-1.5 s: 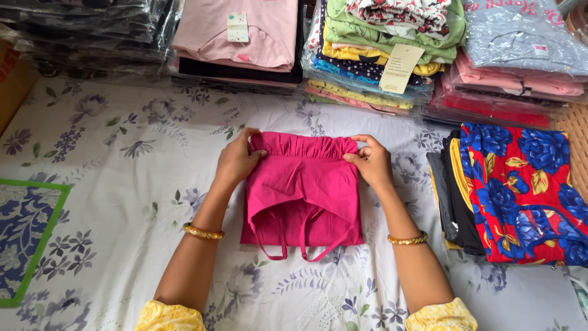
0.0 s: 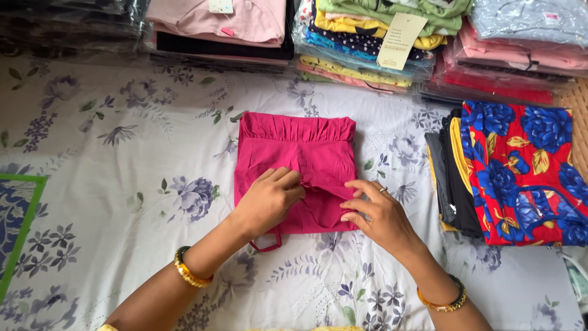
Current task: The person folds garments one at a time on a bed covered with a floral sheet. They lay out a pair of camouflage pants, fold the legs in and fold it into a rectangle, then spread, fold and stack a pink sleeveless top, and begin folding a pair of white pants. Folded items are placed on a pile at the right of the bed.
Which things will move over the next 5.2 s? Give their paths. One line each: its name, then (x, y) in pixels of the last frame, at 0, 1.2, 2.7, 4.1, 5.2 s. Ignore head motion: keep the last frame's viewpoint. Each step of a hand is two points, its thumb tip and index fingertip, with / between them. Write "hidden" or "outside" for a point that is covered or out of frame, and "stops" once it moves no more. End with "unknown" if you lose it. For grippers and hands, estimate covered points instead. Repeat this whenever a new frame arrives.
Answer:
left hand: (297, 204)/(302, 198) (296, 202)/(308, 185) (237, 196)/(246, 181) (263, 192)/(259, 186) (295, 179)/(300, 140)
right hand: (345, 218)/(345, 206) (348, 210)/(337, 207) (322, 214)/(320, 208) (318, 194)/(317, 170) (301, 175)/(303, 137)

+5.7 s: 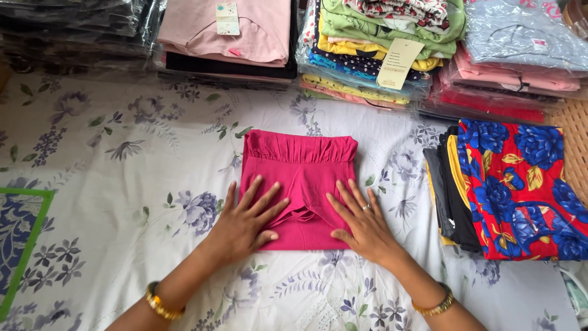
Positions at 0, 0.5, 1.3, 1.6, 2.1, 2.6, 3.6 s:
magenta sleeveless top: (299, 190) (299, 190) (299, 198) (302, 198) (499, 189) (524, 188) (506, 189)
left hand: (281, 237)/(287, 198) (260, 282)/(263, 239) (259, 205)/(263, 179) (263, 202)/(266, 167) (415, 233)/(441, 153) (486, 211)/(487, 150) (511, 251)/(527, 207)
right hand: (329, 233)/(329, 193) (337, 277)/(345, 231) (340, 200)/(346, 171) (341, 201)/(342, 167) (541, 219)/(577, 163) (579, 202)/(583, 182) (531, 199)/(540, 171)

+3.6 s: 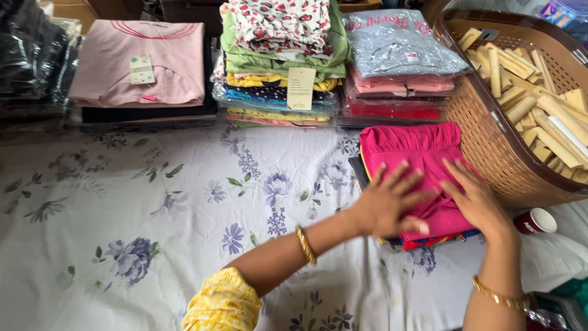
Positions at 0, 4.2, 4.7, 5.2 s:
right hand: (440, 185)/(444, 159) (208, 261)/(195, 234) (209, 262)/(196, 235) (213, 274)/(197, 239)

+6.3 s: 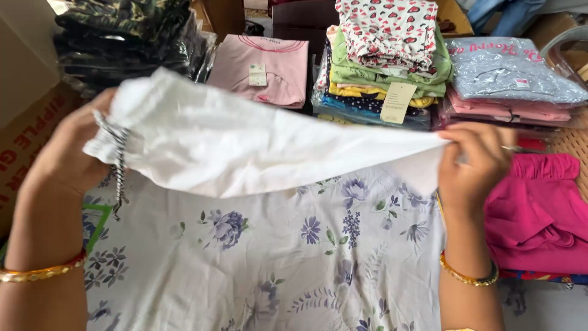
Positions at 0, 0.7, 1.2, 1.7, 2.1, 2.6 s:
white drawstring pants: (262, 143) (281, 193) (266, 205) (264, 204) (281, 212) (249, 193)
left hand: (120, 115)/(140, 95) (172, 203)/(177, 187) (142, 153)/(136, 137) (173, 195)/(161, 174) (187, 203)/(179, 174) (132, 171)/(126, 152)
right hand: (461, 141)/(448, 133) (397, 199)/(392, 187) (382, 179)/(382, 161) (337, 275)/(329, 255) (403, 196)/(408, 179) (391, 195)/(399, 193)

